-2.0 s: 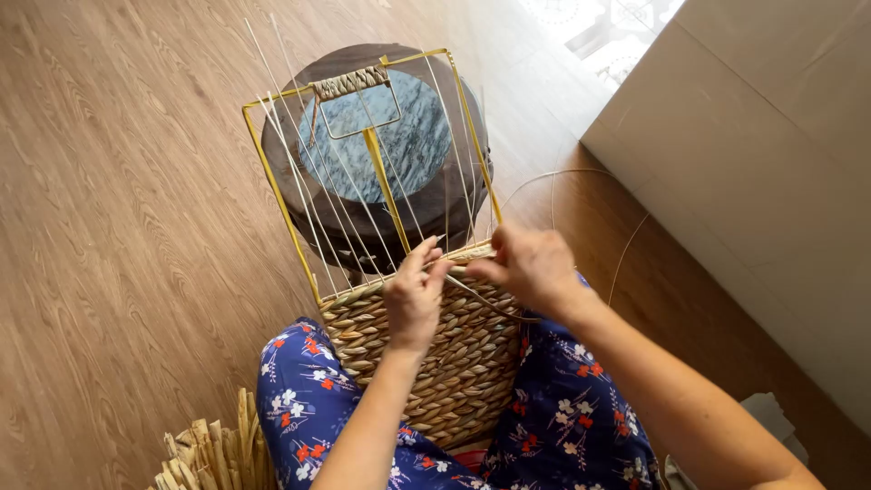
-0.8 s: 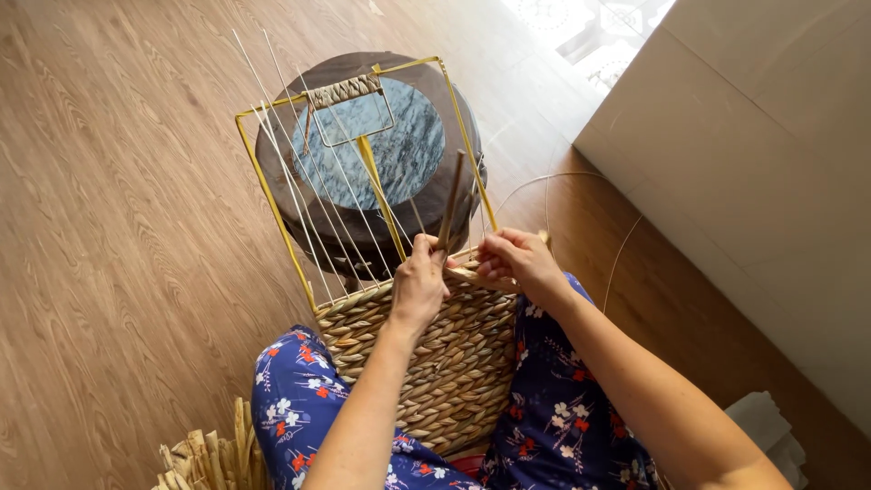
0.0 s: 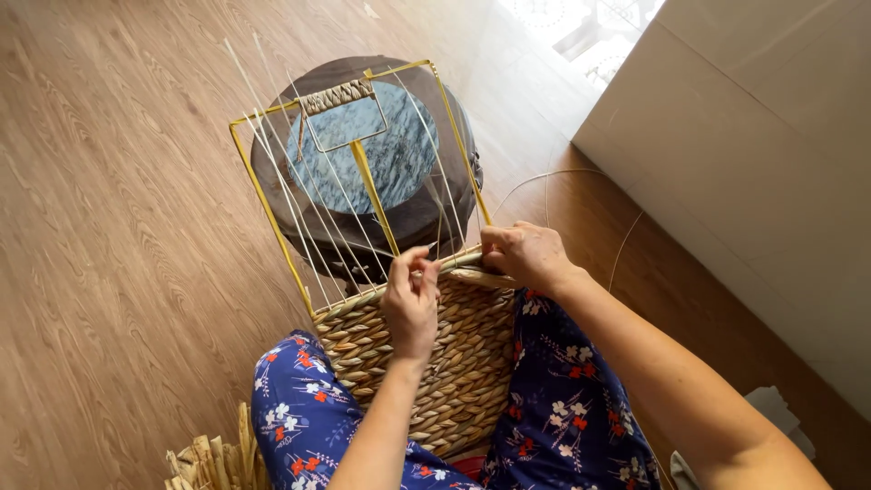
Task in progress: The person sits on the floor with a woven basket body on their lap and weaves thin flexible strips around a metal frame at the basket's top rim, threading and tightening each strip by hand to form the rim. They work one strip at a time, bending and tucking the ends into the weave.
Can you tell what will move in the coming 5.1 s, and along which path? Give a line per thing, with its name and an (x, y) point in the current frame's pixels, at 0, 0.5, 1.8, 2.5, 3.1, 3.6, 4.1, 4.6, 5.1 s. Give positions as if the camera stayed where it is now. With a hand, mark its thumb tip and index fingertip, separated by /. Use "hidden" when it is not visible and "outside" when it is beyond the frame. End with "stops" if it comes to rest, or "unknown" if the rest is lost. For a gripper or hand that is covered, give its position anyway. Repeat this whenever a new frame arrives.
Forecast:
long pale dried reed strip: (483, 278) (475, 270) (553, 253) (502, 242) (491, 261) (552, 216) (495, 270) (504, 271) (504, 273)
short brown dried reed strip: (463, 259) hidden (502, 288) (482, 276) (480, 226) (480, 240) (479, 254) stops
left hand: (434, 262)/(428, 254) (451, 260)/(450, 261) (463, 260)/(467, 254) (467, 248)/(465, 246) (463, 248)/(459, 256) (476, 253)/(471, 248) (451, 254)/(450, 231) unknown
right hand: (485, 256)/(492, 251) (493, 269)/(501, 259) (501, 253)/(499, 231) (469, 303)/(497, 271) (496, 251)/(487, 250) (480, 254)/(480, 245) (494, 251)/(510, 245) (509, 249)/(514, 247) (507, 248)/(511, 248)

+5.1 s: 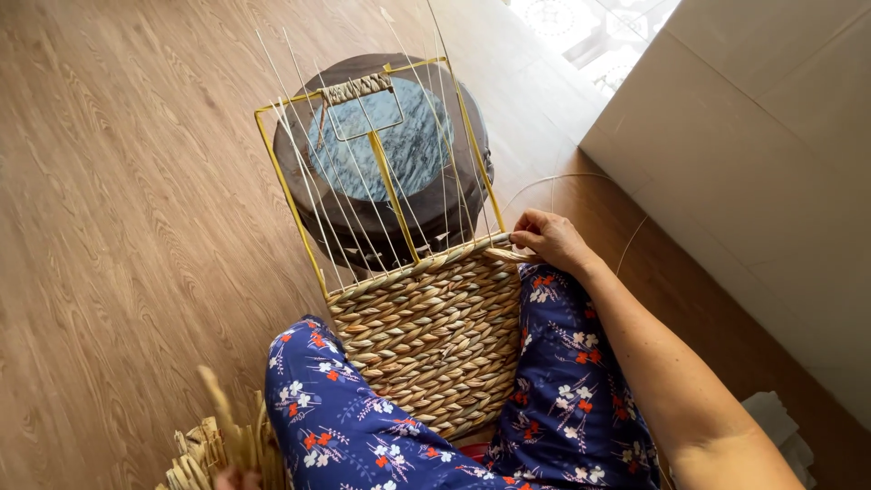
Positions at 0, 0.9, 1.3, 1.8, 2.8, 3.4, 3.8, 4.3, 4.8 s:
long pale dried reed strip: (512, 256) (523, 236) (523, 236) (523, 236) (506, 235) (575, 164) (540, 208) (533, 208) (541, 233)
long tan dried reed strip: (222, 408) (422, 272) (682, 149) (619, 239) (562, 217) (551, 231) (460, 183) (421, 219) (517, 234)
long tan dried reed strip: (248, 442) (337, 367) (216, 391) hidden hidden hidden hidden hidden hidden
left hand: (241, 464)/(235, 459) (432, 275)/(427, 270) (243, 340)/(241, 329) (486, 241)/(482, 227) (478, 227)/(468, 225) (485, 237)/(485, 231) (479, 246)/(493, 238) (484, 250)/(486, 241) (492, 260)/(496, 249)
right hand: (514, 236)/(518, 236) (486, 205)/(477, 202) (827, 157)/(817, 158) (512, 219)/(504, 210) (508, 254)/(520, 244) (606, 127)/(610, 125) (493, 234)/(494, 229) (496, 237)/(485, 241) (534, 220)/(541, 216)

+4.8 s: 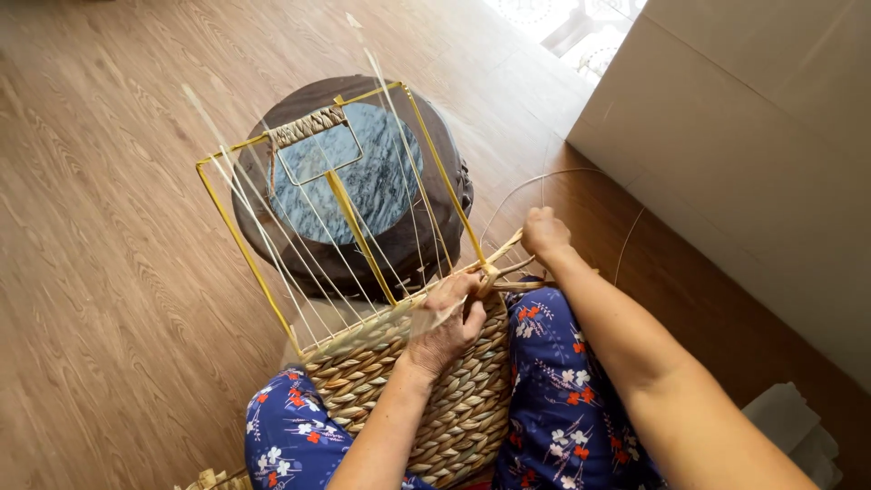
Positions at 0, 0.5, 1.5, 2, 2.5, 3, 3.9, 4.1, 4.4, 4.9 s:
long pale dried reed strip: (514, 284) (511, 286) (532, 227) (460, 265) (450, 269) (524, 209) (562, 237) (569, 227) (565, 220) (479, 294)
long tan dried reed strip: (506, 248) (489, 223) (500, 273) hidden hidden hidden (469, 183) (470, 208) (457, 236) (432, 370)
left hand: (474, 298)/(476, 286) (482, 288)/(470, 284) (468, 239)/(465, 253) (469, 238)/(464, 254) (458, 259)/(466, 246) (467, 243)/(446, 230) (470, 242)/(453, 242) (457, 250)/(456, 247) (464, 289)/(463, 273) (397, 478)/(406, 480)
right hand: (522, 231)/(530, 226) (480, 250)/(479, 258) (468, 264)/(471, 223) (487, 256)/(480, 249) (473, 248)/(479, 239) (472, 260)/(463, 249) (466, 254)/(465, 239) (465, 251)/(466, 236) (469, 249)/(465, 239) (471, 247)/(463, 233)

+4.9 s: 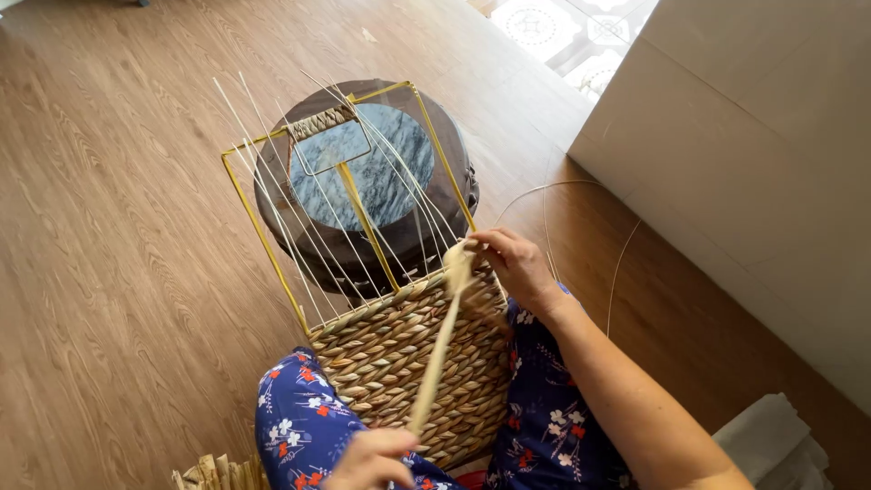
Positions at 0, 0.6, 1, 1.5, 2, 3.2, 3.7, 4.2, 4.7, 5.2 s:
long pale dried reed strip: (483, 293) (433, 161) (416, 125) (403, 137) (389, 227) (374, 277) (374, 269) (358, 273) (422, 254) (322, 359)
long tan dried reed strip: (435, 361) (426, 386) (426, 386) (426, 386) hidden (369, 369) (444, 280) (369, 377) (369, 377) (392, 343)
left hand: (397, 471)/(405, 473) (436, 227)/(439, 202) (467, 274)/(447, 242) (469, 232)/(466, 240) (436, 249)/(407, 203) (434, 269)/(421, 261) (421, 253)/(433, 256) (402, 232)/(421, 231) (460, 228)/(473, 231) (399, 360)/(411, 359)
right hand: (476, 251)/(470, 236) (474, 241)/(470, 238) (471, 239)/(469, 237) (474, 239)/(470, 234) (465, 250)/(460, 248) (465, 243)/(466, 242) (465, 242)/(462, 245) (470, 239)/(464, 238) (470, 240)/(463, 234) (462, 239)/(461, 239)

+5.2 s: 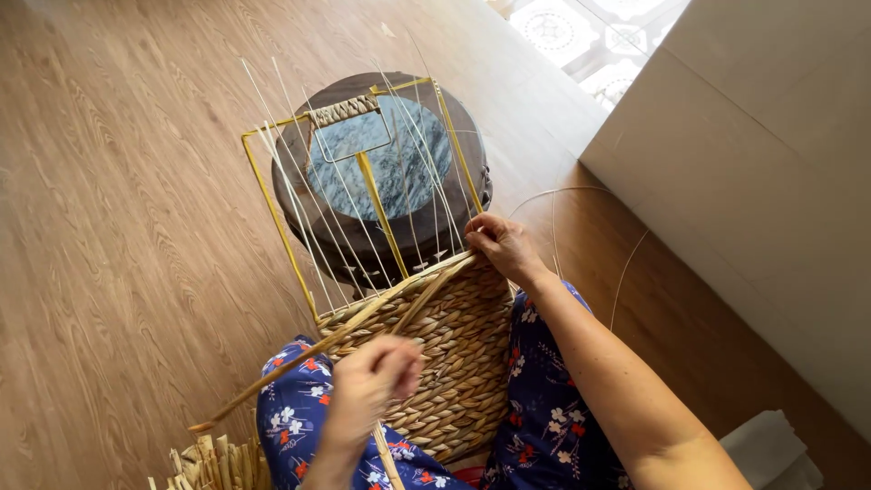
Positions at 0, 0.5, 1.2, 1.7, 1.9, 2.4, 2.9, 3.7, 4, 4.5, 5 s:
long pale dried reed strip: (340, 331) (332, 321) (332, 321) (332, 321) (332, 321) (332, 352) (355, 238) (316, 240) (325, 291) (327, 315) (327, 315)
long tan dried reed strip: (397, 331) (383, 324) (474, 323) (313, 293) (284, 278) (359, 295) (359, 295) (359, 295) (359, 295) (436, 273) (354, 227)
left hand: (404, 347)/(415, 348) (441, 291)/(447, 300) (468, 247)/(474, 239) (381, 236)/(370, 178) (379, 257)/(341, 228) (428, 303)/(450, 256) (467, 264)/(454, 268) (353, 213)/(386, 186) (387, 291)/(380, 279) (420, 288)/(419, 272) (430, 255)/(429, 243)
right hand: (470, 234)/(469, 233) (481, 262)/(465, 244) (476, 239)/(472, 232) (462, 243)/(461, 241) (466, 247)/(462, 247) (474, 236)/(473, 225) (454, 248)/(459, 242) (452, 249)/(448, 248) (449, 260)/(444, 250) (468, 234)/(462, 236) (449, 249)/(448, 244)

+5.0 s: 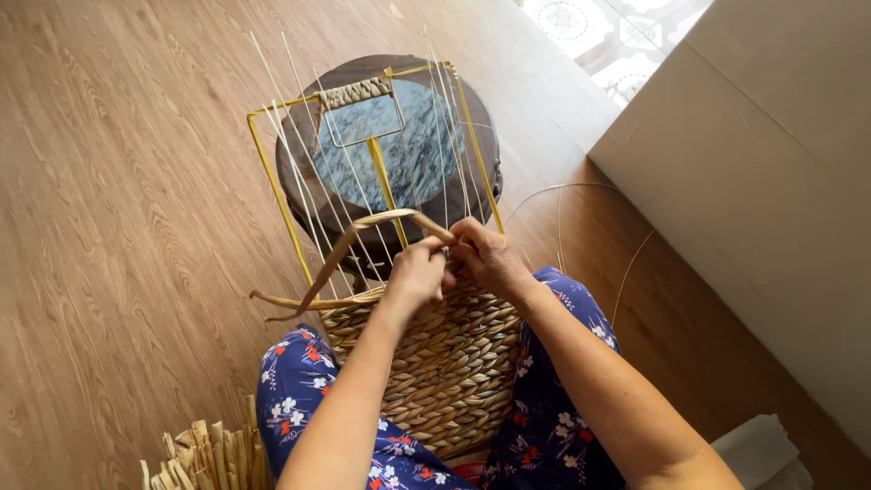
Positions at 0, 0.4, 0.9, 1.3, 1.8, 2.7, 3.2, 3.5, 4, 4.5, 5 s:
long pale dried reed strip: (333, 304) (333, 304) (412, 290) (431, 284) (354, 284) (406, 266) (307, 320) (300, 325) (327, 299) (332, 320) (342, 327)
long tan dried reed strip: (361, 225) (345, 222) (328, 328) (348, 319) (348, 319) (348, 319) (348, 319) (381, 293) (314, 231) (319, 241) (312, 224)
left hand: (435, 251)/(434, 239) (389, 212)/(418, 236) (399, 286)/(390, 284) (425, 305)/(413, 285) (303, 298)/(314, 283) (356, 248)/(364, 229) (378, 298)/(366, 278) (403, 290)/(403, 280) (410, 292)/(411, 288) (391, 267)/(401, 263) (395, 258)/(388, 258)
right hand: (455, 246)/(454, 241) (451, 244)/(449, 243) (446, 248)/(450, 242) (451, 243)/(451, 233) (440, 275)/(432, 257) (432, 256)/(432, 258) (431, 251)/(434, 246) (427, 264)/(421, 250) (425, 254)/(429, 245) (424, 273)/(425, 272) (427, 242)/(437, 222)

